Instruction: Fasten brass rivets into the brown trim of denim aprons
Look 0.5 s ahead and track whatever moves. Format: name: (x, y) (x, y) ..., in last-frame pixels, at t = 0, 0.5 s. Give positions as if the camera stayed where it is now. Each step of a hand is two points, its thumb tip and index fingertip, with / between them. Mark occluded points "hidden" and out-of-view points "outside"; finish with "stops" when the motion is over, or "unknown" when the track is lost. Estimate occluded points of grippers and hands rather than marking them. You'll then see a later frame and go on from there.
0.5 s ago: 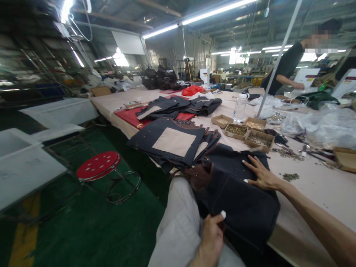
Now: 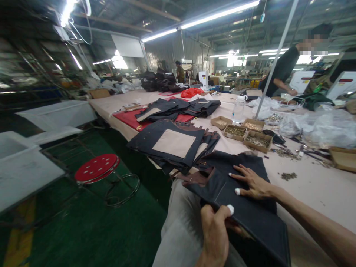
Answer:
dark denim apron with brown trim: (236, 197) (238, 165)
left hand: (227, 206)/(226, 206) (238, 177)/(238, 169)
right hand: (240, 192)/(232, 175) (265, 148)/(261, 146)

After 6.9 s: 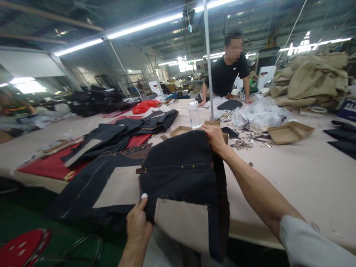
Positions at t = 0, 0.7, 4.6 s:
dark denim apron with beige pocket: (182, 185) (174, 165) (186, 190)
left hand: (147, 196)/(146, 193) (147, 192)/(146, 187) (208, 199)/(212, 193)
right hand: (202, 134)/(197, 135) (194, 115)/(190, 115) (233, 159)/(232, 159)

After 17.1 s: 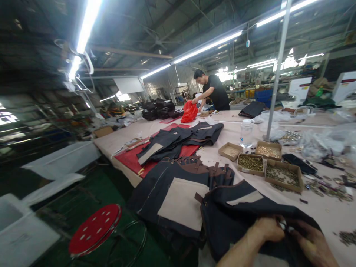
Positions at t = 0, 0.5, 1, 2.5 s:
right hand: (294, 230)/(290, 224) (287, 233)/(282, 227) (289, 236)/(281, 225) (294, 238)/(288, 233)

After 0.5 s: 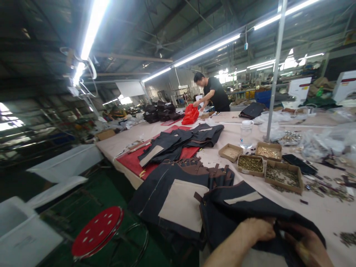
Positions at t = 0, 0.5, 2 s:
right hand: (286, 234)/(282, 229) (289, 237)/(281, 226) (294, 239)/(288, 234)

